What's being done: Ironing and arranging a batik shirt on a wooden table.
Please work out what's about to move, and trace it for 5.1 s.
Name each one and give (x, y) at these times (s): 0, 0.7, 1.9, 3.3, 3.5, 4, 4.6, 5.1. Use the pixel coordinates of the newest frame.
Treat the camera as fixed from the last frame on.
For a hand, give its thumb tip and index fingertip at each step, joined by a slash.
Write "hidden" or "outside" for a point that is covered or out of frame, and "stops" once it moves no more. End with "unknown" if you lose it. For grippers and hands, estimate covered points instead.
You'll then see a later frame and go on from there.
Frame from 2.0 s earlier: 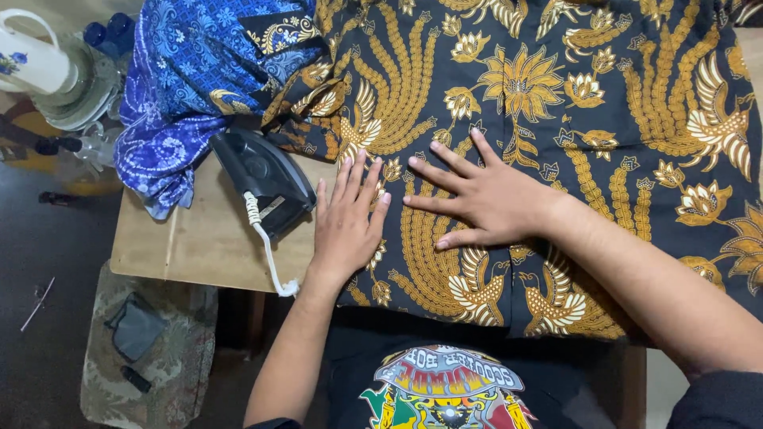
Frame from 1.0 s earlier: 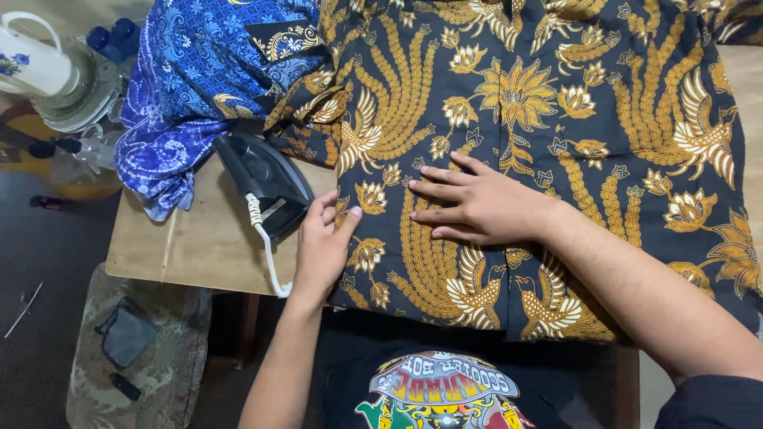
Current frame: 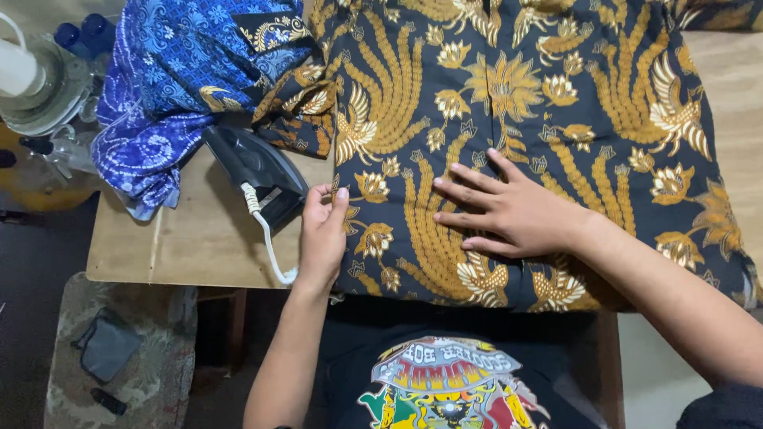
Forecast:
black and gold batik shirt: (503, 123) (475, 169) (501, 118) (505, 107) (501, 107) (508, 115) (507, 86) (507, 86)
black clothes iron with white cord: (256, 175) (256, 175) (256, 175) (256, 175) (256, 175) (256, 175) (228, 166) (220, 155)
left hand: (343, 189)/(343, 185) (367, 216)/(382, 203) (414, 180)/(393, 144) (411, 79)/(394, 52) (384, 85)/(366, 64) (414, 107)/(392, 71) (316, 173)/(279, 140) (375, 118)/(362, 89)
right hand: (463, 244)/(436, 216) (498, 256)/(496, 235) (423, 180)/(409, 145) (445, 81)/(450, 46) (440, 85)/(447, 48) (437, 94)/(431, 64) (429, 97)/(422, 66) (435, 98)/(426, 69)

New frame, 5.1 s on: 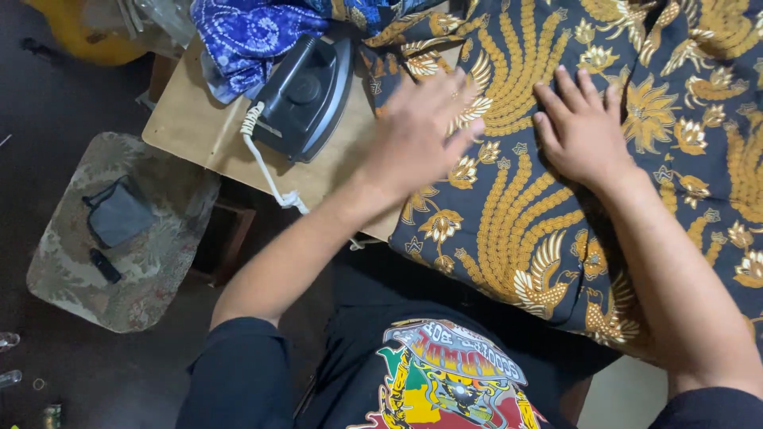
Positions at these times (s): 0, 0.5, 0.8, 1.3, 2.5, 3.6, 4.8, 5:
black and gold batik shirt: (638, 145) (638, 145) (638, 145) (638, 145) (638, 145) (638, 145) (687, 33) (679, 56)
black clothes iron with white cord: (304, 95) (317, 86) (280, 98) (249, 157) (255, 95) stops
left hand: (478, 122)/(476, 84) (314, 47)/(291, 58) (258, 90)/(272, 99) (231, 190)/(255, 186) (505, 189)/(501, 124) outside outside outside
right hand: (538, 118)/(540, 82) (539, 116)/(538, 84) (526, 123)/(514, 100) (410, 152)/(399, 123) (543, 84)/(546, 52) (572, 95)/(559, 92) outside outside

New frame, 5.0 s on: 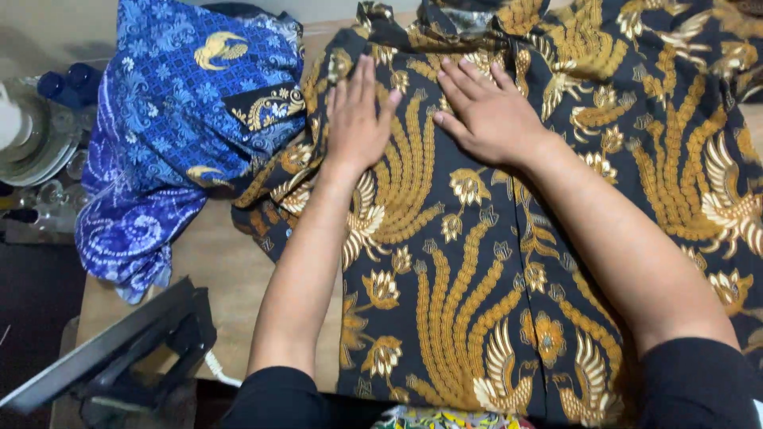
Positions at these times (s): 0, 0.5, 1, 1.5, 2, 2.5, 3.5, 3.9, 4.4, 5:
black and gold batik shirt: (519, 191) (525, 279) (525, 279) (525, 279) (525, 279) (532, 363) (561, 224) (546, 198) (549, 197) (535, 193)
left hand: (394, 94)/(366, 61) (452, 323)/(474, 281) (390, 245)/(397, 235) (454, 325)/(450, 286) (351, 420)/(360, 385) (468, 309)/(476, 268) (668, 236)/(678, 194) (597, 119)/(602, 82) (626, 135)/(615, 88) (624, 134)/(609, 91)
right hand: (437, 116)/(442, 70) (426, 153)/(430, 136) (382, 365)/(363, 298) (431, 260)/(413, 235) (392, 340)/(377, 260) (431, 417)/(423, 397) (535, 389)/(524, 354) (597, 150)/(610, 108) (693, 113)/(715, 83) outside

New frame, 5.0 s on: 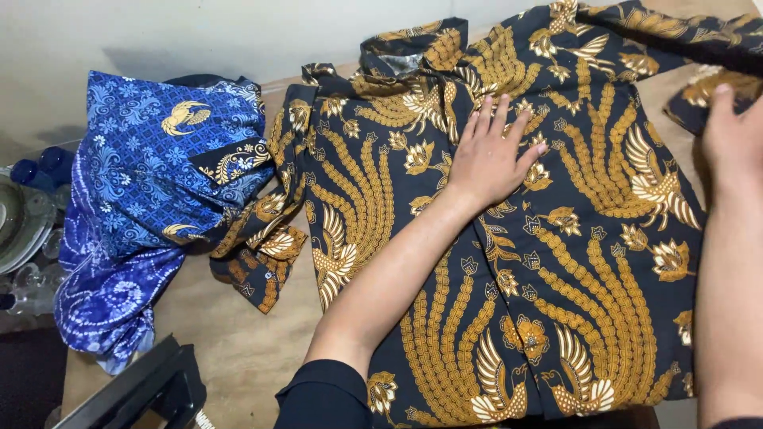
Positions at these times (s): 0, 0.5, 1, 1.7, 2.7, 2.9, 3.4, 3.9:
black and gold batik shirt: (491, 209) (483, 212) (483, 212) (477, 229) (463, 217) (467, 211) (467, 199) (467, 199)
left hand: (541, 145)/(523, 110) (528, 149)/(518, 116) (528, 157)/(526, 122) (529, 176)/(522, 143) (387, 103)/(374, 79) (381, 97)/(367, 72) (433, 150)/(416, 120) (381, 218)/(356, 190)
right hand: (726, 90)/(755, 85) (538, 153)/(544, 117) (534, 166)/(543, 122) (524, 130)/(521, 98) (457, 79)/(457, 51) (457, 69)/(458, 45) (459, 134)/(461, 103) (526, 181)/(535, 143)

